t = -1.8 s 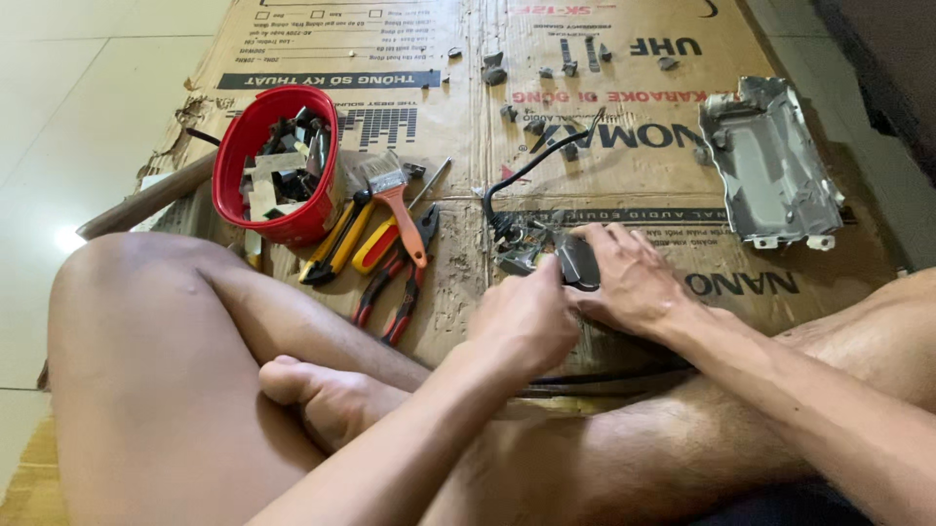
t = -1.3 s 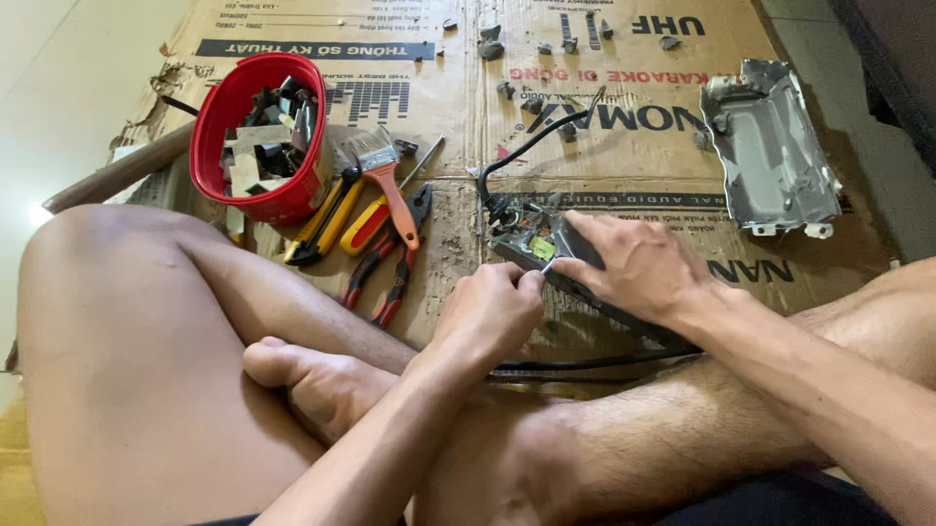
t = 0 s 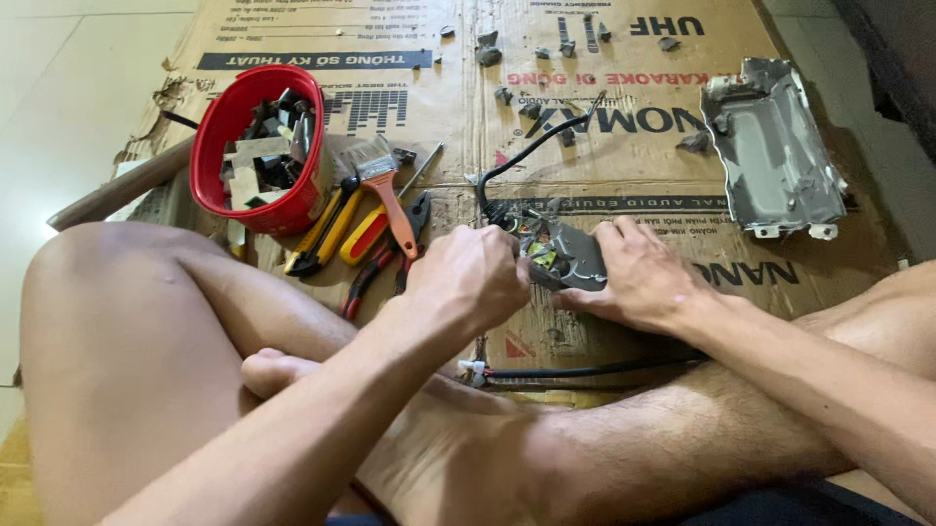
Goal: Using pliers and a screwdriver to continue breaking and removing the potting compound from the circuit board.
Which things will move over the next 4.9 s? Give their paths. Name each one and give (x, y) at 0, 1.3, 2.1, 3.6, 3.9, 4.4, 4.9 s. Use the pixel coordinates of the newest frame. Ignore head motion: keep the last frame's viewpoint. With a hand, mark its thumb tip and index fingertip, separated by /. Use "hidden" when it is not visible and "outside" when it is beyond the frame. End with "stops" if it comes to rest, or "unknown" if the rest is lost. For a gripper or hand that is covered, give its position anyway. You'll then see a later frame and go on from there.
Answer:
circuit board in grey potting compound with black cables: (579, 259) (583, 257) (582, 256) (576, 263) (576, 260) (599, 262) (578, 282)
metal-shaft prying screwdriver: (522, 253) hidden (558, 261) (545, 275) (552, 262) (541, 266) (530, 269)
left hand: (518, 268)/(508, 290) (546, 263)/(519, 285) (553, 263)/(589, 300) (551, 292)/(533, 299) (550, 268)/(535, 285) (584, 249)/(569, 268) (534, 286)/(529, 295)
right hand: (564, 298)/(596, 242) (559, 300)/(600, 240) (574, 295)/(597, 240) (572, 299)/(590, 243) (567, 297)/(592, 241) (565, 302)/(580, 254) (560, 249)/(574, 237)

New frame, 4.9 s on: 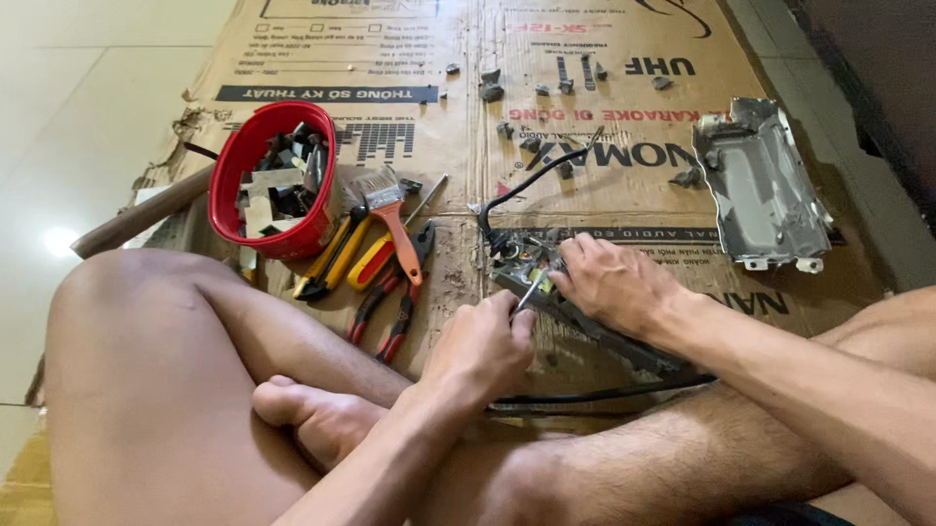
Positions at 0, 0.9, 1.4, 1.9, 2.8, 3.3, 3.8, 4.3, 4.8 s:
circuit board in grey potting compound with black cables: (573, 308) (569, 286) (577, 284) (586, 282) (585, 277) (587, 279) (587, 276) (586, 280) (603, 302)
metal-shaft prying screwdriver: (526, 297) (512, 289) hidden hidden (559, 285) (561, 282) (561, 275) stops
left hand: (530, 314)/(526, 321) (500, 300)/(503, 318) (534, 278)/(535, 295) (556, 258)/(552, 277) (543, 292)/(546, 303) (556, 287)/(554, 303) (552, 273)/(566, 286) (552, 296)/(550, 281) (555, 276)/(551, 293)
right hand: (556, 277)/(570, 265) (548, 317)/(578, 263) (544, 321)/(576, 267) (545, 323)/(579, 273) (569, 307)/(583, 266) (568, 310)/(585, 268) (565, 313)/(586, 266) (573, 317)/(582, 264) (571, 267)/(589, 256)

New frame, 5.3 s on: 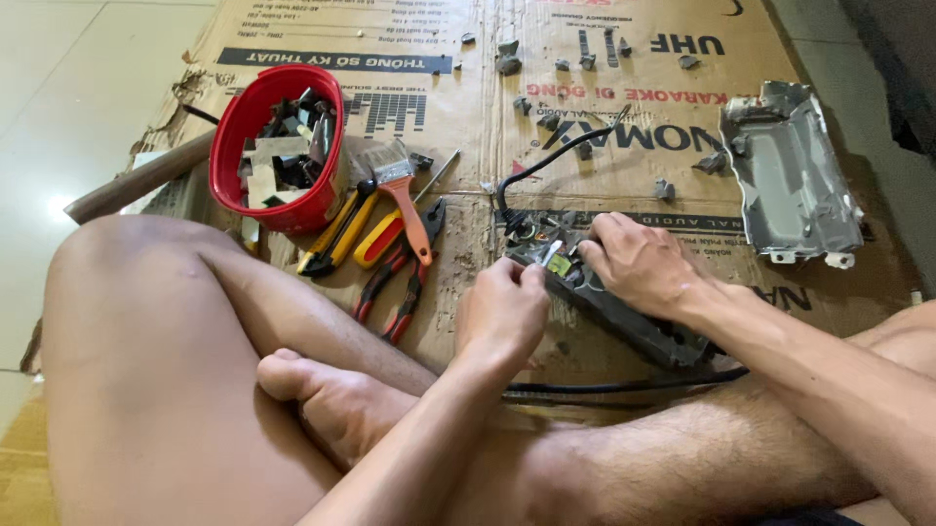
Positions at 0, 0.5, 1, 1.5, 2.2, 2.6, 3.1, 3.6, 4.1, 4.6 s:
circuit board in grey potting compound with black cables: (603, 297) (602, 294) (583, 270) (575, 277) (569, 281) (577, 274) stops
metal-shaft prying screwdriver: (548, 257) (550, 268) (528, 260) (510, 253) (515, 260) (518, 263) (497, 275) (506, 259) hidden hidden
narrow grey potting fragment: (582, 251) (613, 166) (630, 161) stops
left hand: (535, 268)/(540, 286) (544, 285)/(541, 297) (513, 258)/(520, 278) (495, 250)/(489, 250) (496, 295)/(497, 303) (512, 276)/(505, 290) (484, 271)/(485, 283) (488, 262)/(483, 267) (516, 313)/(517, 312) (507, 285)/(513, 291)
right hand: (581, 246)/(595, 249) (608, 182)/(617, 183) (550, 292)/(583, 240) (554, 319)/(564, 248) (550, 320)/(560, 245) (565, 309)/(570, 249) (555, 318)/(559, 247) (554, 318)/(561, 247) (547, 319)/(564, 249) (534, 299)/(556, 240)

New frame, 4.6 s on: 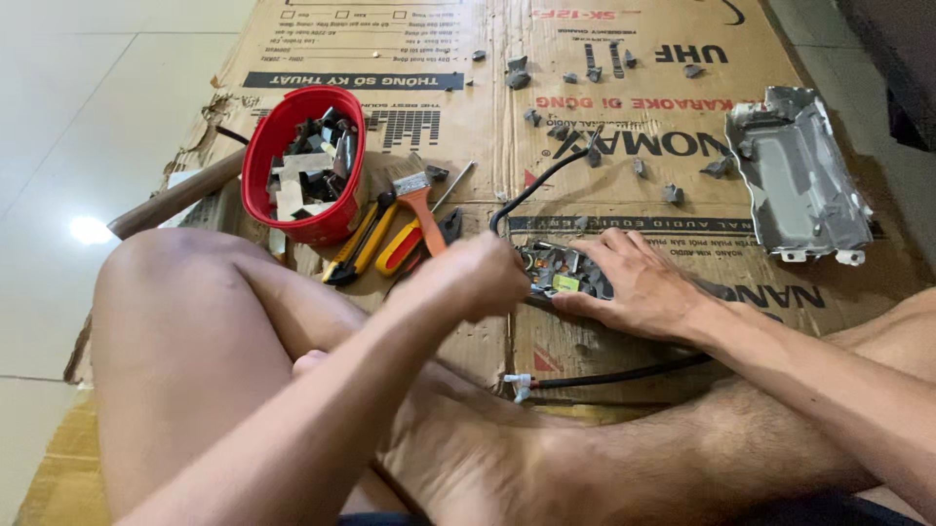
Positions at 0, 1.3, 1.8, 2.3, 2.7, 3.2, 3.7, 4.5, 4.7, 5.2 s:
circuit board in grey potting compound with black cables: (591, 278) (586, 287) (584, 285) (630, 283) (631, 278) (630, 278) (621, 279) (616, 287) (616, 287) (600, 285)
metal-shaft prying screwdriver: hidden hidden hidden (523, 303) (526, 302) (518, 280) (514, 286) (511, 294) (514, 292) (523, 295)
large grey potting chunk: hidden hidden hidden hidden hidden hidden hidden (573, 282) (637, 181) (622, 152)
left hand: (525, 287)/(531, 294) (526, 281)/(520, 293) (511, 324)/(504, 321) (511, 304)/(521, 308) (517, 300)/(524, 304) (502, 288)/(503, 306) (502, 297)/(495, 319) (506, 300)/(492, 325) (506, 304)/(489, 325) (514, 307)/(508, 320)
right hand: (551, 302)/(570, 245) (542, 325)/(574, 251) (548, 327)/(577, 253) (543, 306)/(545, 296) (555, 295)/(549, 294) (535, 303)/(543, 290) (550, 292)/(545, 294) (550, 302)/(555, 284) (614, 210)/(641, 174) (555, 305)/(580, 245)

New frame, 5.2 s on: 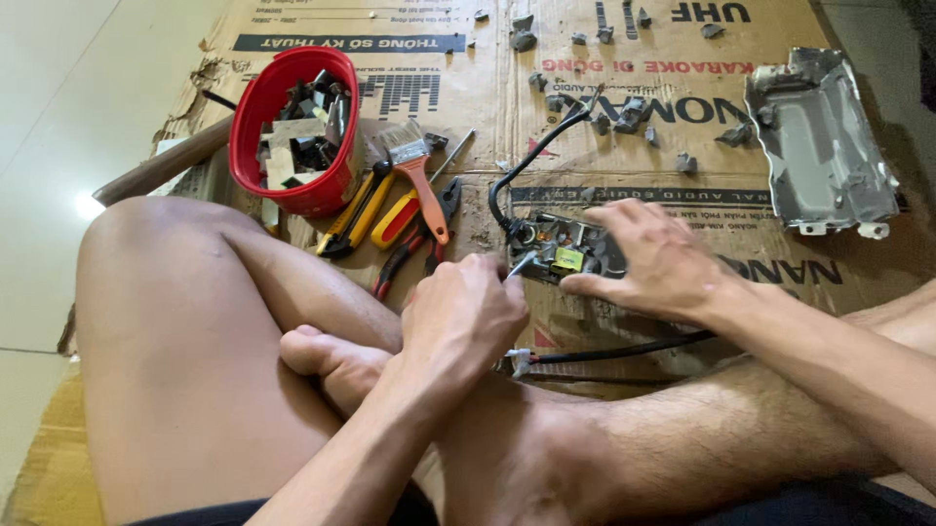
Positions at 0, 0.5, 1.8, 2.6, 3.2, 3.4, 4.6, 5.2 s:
circuit board in grey potting compound with black cables: (603, 256) (587, 253) (587, 240) (589, 247) (587, 249) (585, 249) (583, 238) (587, 241)
metal-shaft prying screwdriver: (521, 266) (526, 271) (529, 259) (539, 263) (536, 254) (530, 257) hidden hidden
left hand: (510, 278)/(505, 292) (509, 288)/(511, 301) (523, 286)/(504, 290) (542, 273)/(535, 298) (521, 269)/(529, 286) (515, 263)/(537, 266) (527, 284)/(537, 262) (524, 282)/(535, 262)

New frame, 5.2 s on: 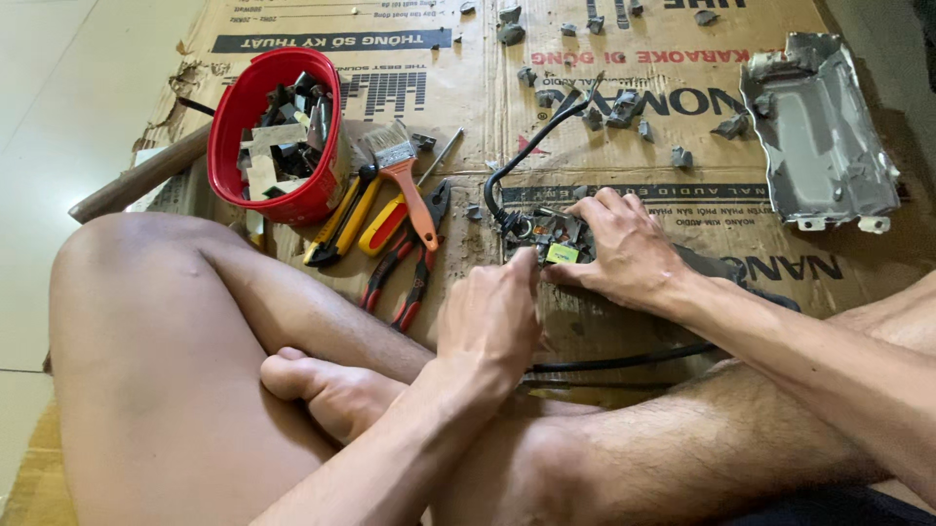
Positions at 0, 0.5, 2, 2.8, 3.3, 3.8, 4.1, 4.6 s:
circuit board in grey potting compound with black cables: (581, 245) (583, 245) (583, 249) (577, 244) (559, 268) (583, 251) (583, 260) (574, 263)
metal-shaft prying screwdriver: hidden (542, 251) (522, 248) (518, 239) (489, 226) (484, 273) (494, 260) (494, 238)
left hand: (517, 289)/(528, 267) (531, 250)/(540, 250) (500, 258)/(524, 262) (498, 257)/(509, 244) (491, 252)/(490, 237) (470, 291)/(468, 292) (487, 258)/(485, 277) (483, 233)/(466, 223)
right hand: (553, 266)/(572, 215) (561, 262)/(574, 213) (551, 274)/(576, 216) (536, 257)/(559, 207) (517, 234)/(517, 208) (548, 289)/(578, 216) (551, 301)/(569, 224) (555, 301)/(563, 226)

